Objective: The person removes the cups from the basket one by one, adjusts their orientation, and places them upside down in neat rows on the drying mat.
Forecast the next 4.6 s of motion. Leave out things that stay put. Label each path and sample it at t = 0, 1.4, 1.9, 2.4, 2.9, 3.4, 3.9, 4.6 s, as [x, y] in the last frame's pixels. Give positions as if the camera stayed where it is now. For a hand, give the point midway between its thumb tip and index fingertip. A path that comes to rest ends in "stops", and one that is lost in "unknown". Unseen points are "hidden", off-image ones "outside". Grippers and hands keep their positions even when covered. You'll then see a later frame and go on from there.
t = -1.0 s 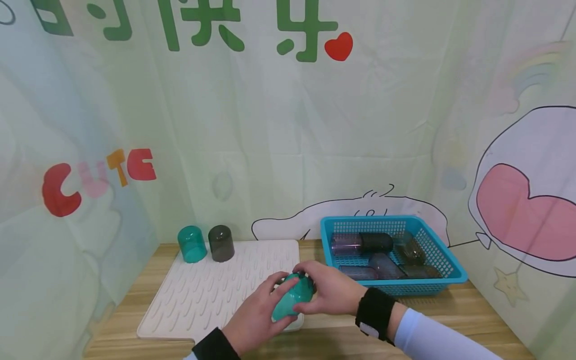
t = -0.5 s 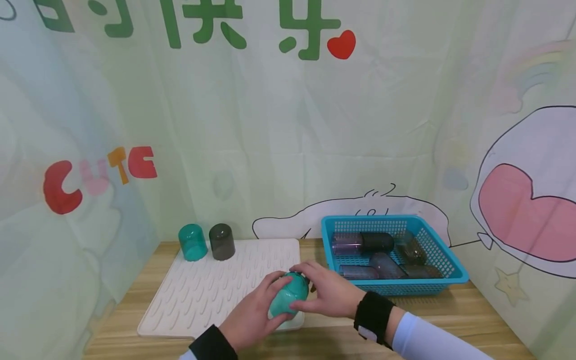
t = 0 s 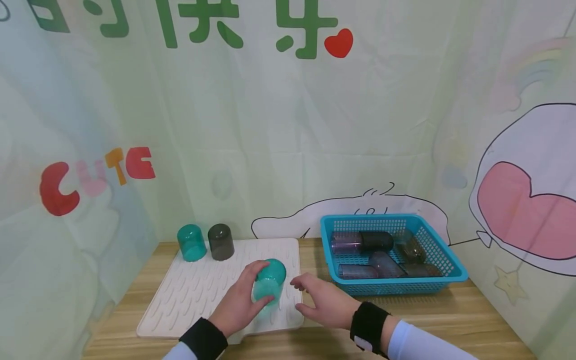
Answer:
translucent teal cup: [269, 284] [248, 239] stops
left hand: [262, 278] [236, 232] [237, 234] [240, 234] [240, 236] [240, 234] [250, 260] [253, 320]
right hand: [281, 294] [285, 331] stops

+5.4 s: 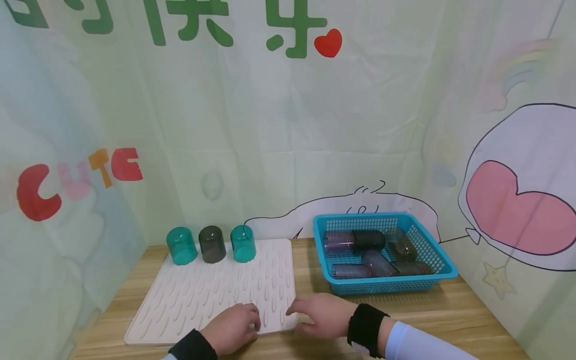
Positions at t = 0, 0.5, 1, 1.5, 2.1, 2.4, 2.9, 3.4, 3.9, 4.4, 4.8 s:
translucent pink cup: [351, 271] [351, 271] [351, 271] [351, 271] [350, 271] [349, 268] [350, 262] [350, 251] [337, 252] [311, 271] [304, 279]
left hand: [249, 331] [249, 331] [250, 331] [250, 332] [250, 332] [250, 331] [250, 332] [250, 332] [251, 332] [251, 331] [252, 314]
right hand: [281, 318] [323, 262] [347, 264] [349, 265] [346, 267] [345, 265] [347, 257] [346, 244] [329, 247] [307, 261] [299, 268]

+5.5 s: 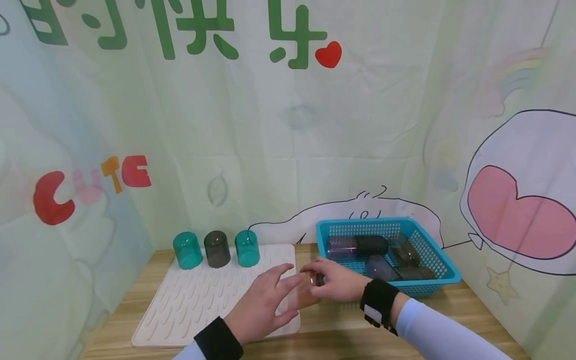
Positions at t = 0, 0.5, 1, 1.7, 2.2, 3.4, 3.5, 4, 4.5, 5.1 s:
translucent pink cup: [301, 290] [300, 292] [293, 293] [273, 286] [265, 274] [275, 242] [276, 242] [277, 245] stops
left hand: [292, 291] [297, 296] [291, 293] [268, 282] [256, 268] [265, 237] [265, 236] [268, 238] stops
right hand: [293, 278] [289, 282] [283, 280] [278, 280] [277, 315] [280, 335] stops

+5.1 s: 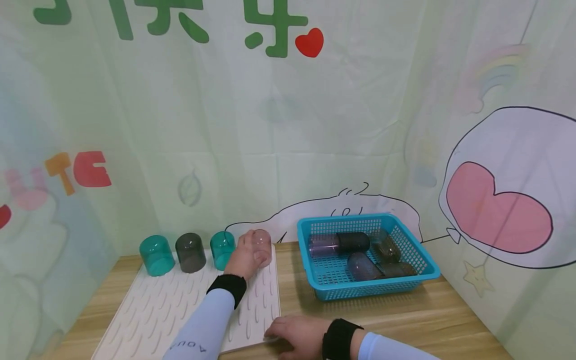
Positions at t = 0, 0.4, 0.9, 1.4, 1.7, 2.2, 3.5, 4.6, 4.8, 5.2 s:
left hand: [249, 240] [247, 239] [237, 253] [225, 305] [228, 330] [228, 342] stops
right hand: [262, 345] [261, 345] [260, 344] [260, 345] [260, 344] [259, 346] [326, 252] [342, 263] stops

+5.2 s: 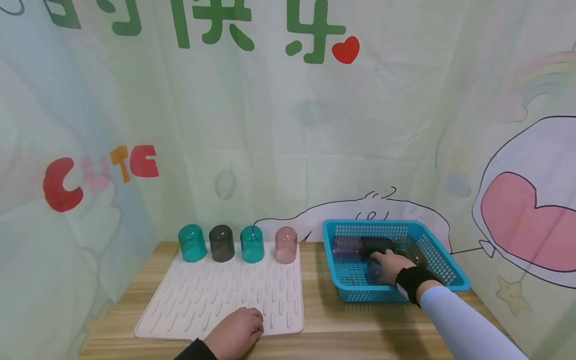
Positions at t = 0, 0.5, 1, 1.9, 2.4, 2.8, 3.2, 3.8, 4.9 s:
translucent pink cup: [382, 269] [374, 261] [371, 256] [341, 257] [327, 264] [315, 272] [307, 279] [295, 290] [285, 298]
left hand: [253, 332] [253, 332] [253, 332] [253, 332] [252, 333] [254, 330] [263, 301] [266, 275] [268, 278]
right hand: [362, 267] [357, 258] [351, 251] [322, 253] [308, 260] [298, 266] [290, 272] [278, 282] [270, 288]

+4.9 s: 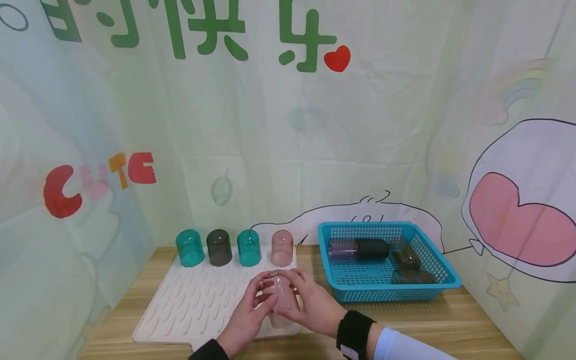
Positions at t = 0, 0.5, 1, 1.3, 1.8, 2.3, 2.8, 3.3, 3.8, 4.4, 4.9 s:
translucent pink cup: [280, 298] [267, 291] [253, 285] [242, 280] [212, 263] [184, 263] [184, 269] stops
left hand: [264, 279] [252, 275] [240, 270] [231, 267] [198, 253] [171, 253] [169, 258] [175, 260] [176, 260] [179, 254] [216, 265]
right hand: [266, 289] [273, 298] [278, 324] [278, 328] [279, 332] stops

